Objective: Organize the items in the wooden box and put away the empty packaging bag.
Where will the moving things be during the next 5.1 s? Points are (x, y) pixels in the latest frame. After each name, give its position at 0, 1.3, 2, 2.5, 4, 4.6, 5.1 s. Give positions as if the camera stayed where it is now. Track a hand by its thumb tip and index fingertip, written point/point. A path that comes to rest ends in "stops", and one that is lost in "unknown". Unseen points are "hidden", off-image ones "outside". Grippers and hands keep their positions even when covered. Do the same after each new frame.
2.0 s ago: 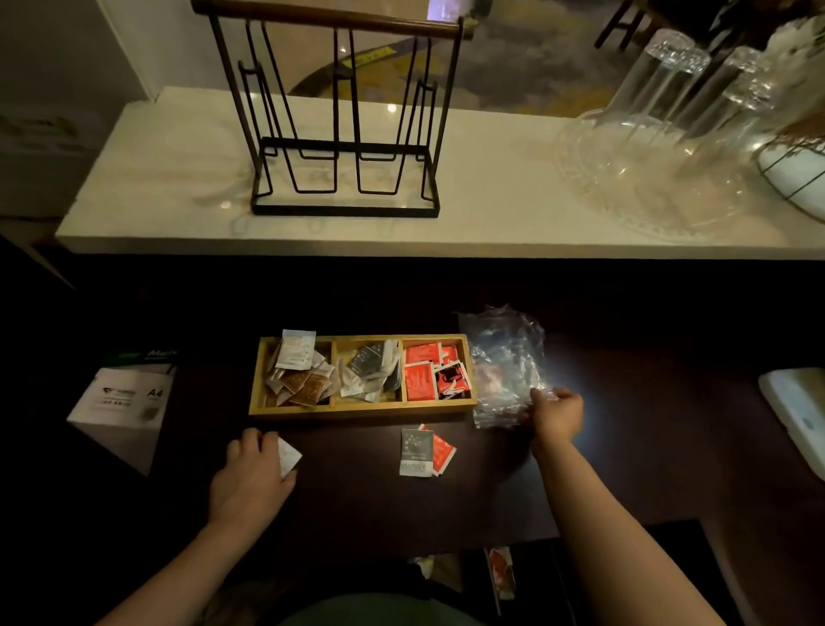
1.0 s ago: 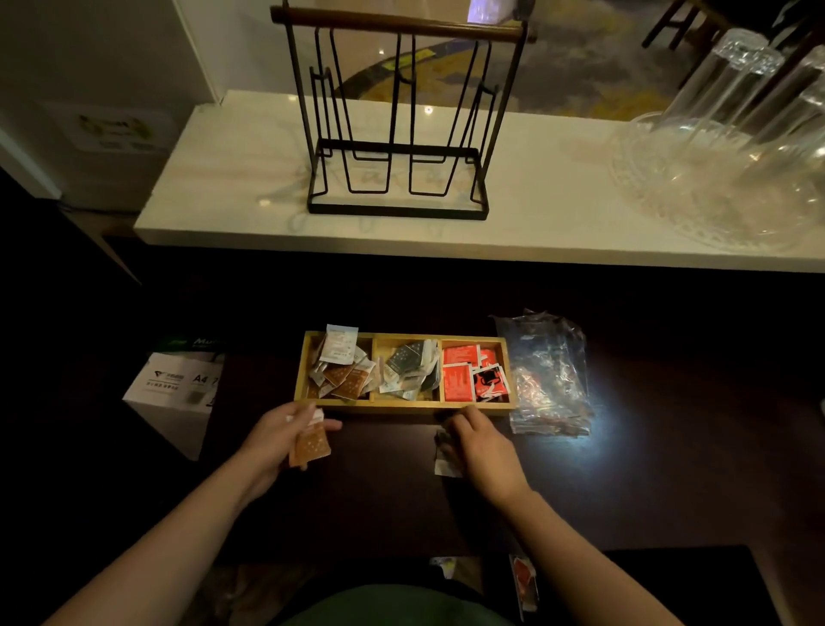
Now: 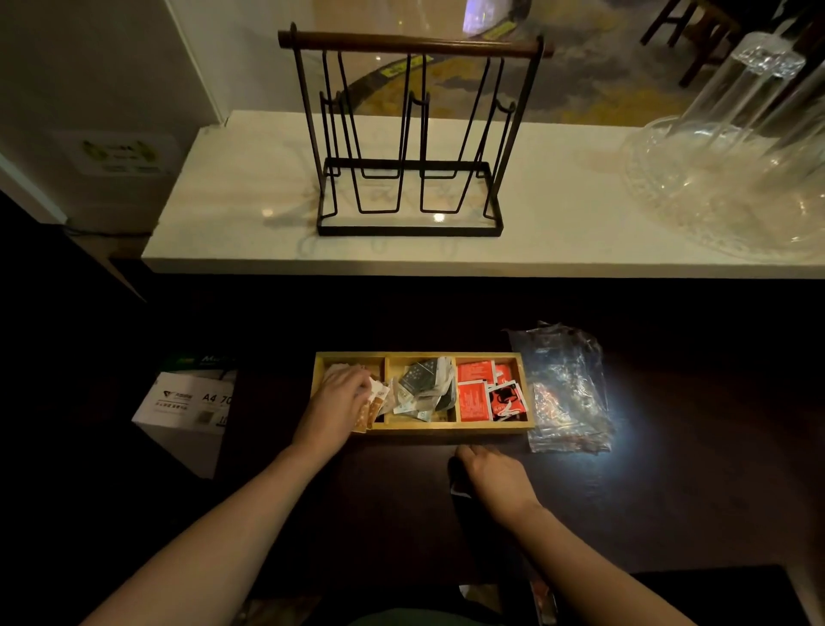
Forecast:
grey-green tea bag: (458, 480) (418, 387) hidden hidden hidden hidden hidden
red tea sachet: (490, 476) (490, 476) (477, 470) (477, 464) hidden hidden hidden
clear plastic packaging bags: (565, 388) (565, 388) (565, 388) (565, 388) (580, 376) (586, 360) (590, 360)
left hand: (366, 390)/(370, 383) (361, 403)/(375, 374) (375, 391)/(372, 359) (371, 386)/(369, 352) (527, 426)/(537, 407) (555, 405)/(560, 385) (532, 411)/(550, 389)
right hand: (471, 472)/(461, 451) (435, 390)/(433, 371) (479, 479)/(501, 458) (481, 463)/(480, 463) (553, 417)/(551, 378) (584, 406)/(580, 395) (585, 414)/(575, 400)

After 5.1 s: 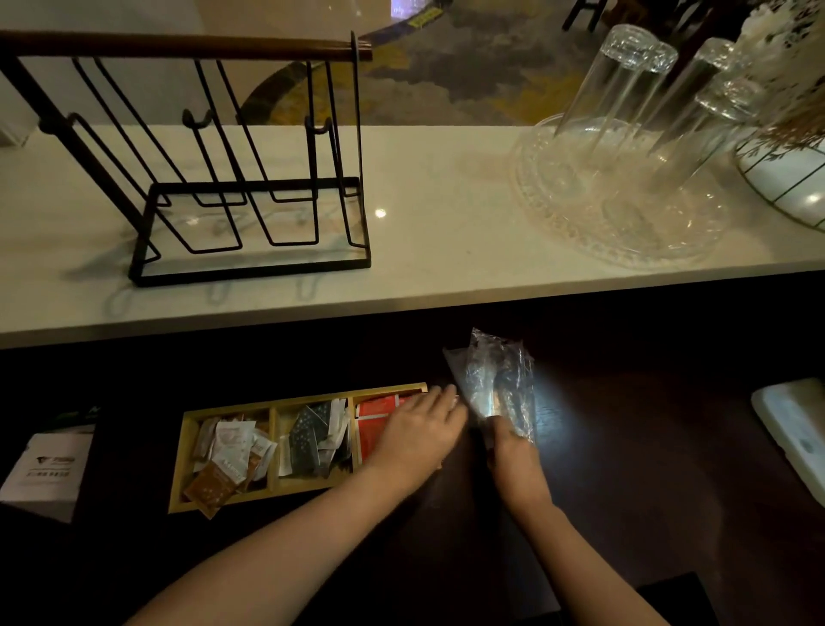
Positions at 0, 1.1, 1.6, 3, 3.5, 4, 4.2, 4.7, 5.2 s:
clear plastic packaging bags: (498, 385) (331, 413) (276, 486) (245, 518) (254, 512) (247, 509) (254, 508) (273, 482) (265, 455)
left hand: (434, 454)/(453, 425) (329, 420)/(331, 428) (254, 491)/(276, 462) (240, 473)/(231, 457) (223, 457)/(246, 446) (241, 438)/(260, 445) (242, 446)/(266, 452) (248, 463)/(274, 436) (239, 437)/(240, 417)
right hand: (496, 443)/(486, 429) (322, 527)/(309, 484) (347, 392)/(362, 364) (357, 369)/(346, 383) (332, 390)/(326, 395) (299, 389)/(283, 391) (306, 392)/(315, 395) (330, 381)/(344, 397) (290, 456)/(295, 426)

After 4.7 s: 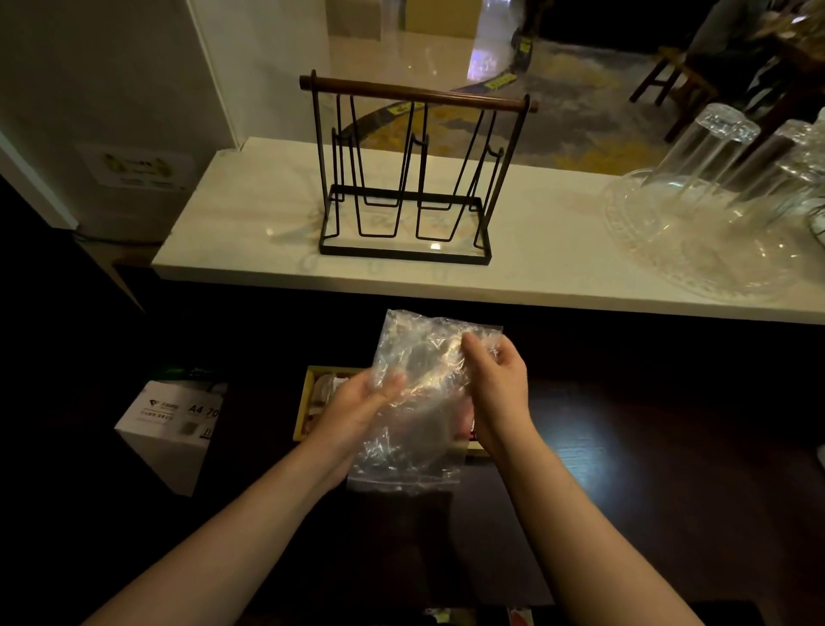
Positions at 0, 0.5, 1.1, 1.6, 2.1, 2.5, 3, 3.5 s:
clear plastic packaging bags: (420, 400) (413, 381) (428, 411) (421, 368) (550, 407) (611, 516) outside outside
left hand: (408, 379)/(411, 375) (388, 369)/(390, 355) (391, 370)/(416, 379) (404, 398)/(410, 383) (488, 430)/(487, 416) (545, 502)/(559, 487) (570, 543)/(585, 520) (606, 548)/(619, 519)
right hand: (463, 337)/(470, 352) (429, 387)/(426, 371) (473, 394)/(469, 412) (422, 417)/(416, 395) (526, 435)/(515, 435) (582, 535)/(576, 545) outside outside

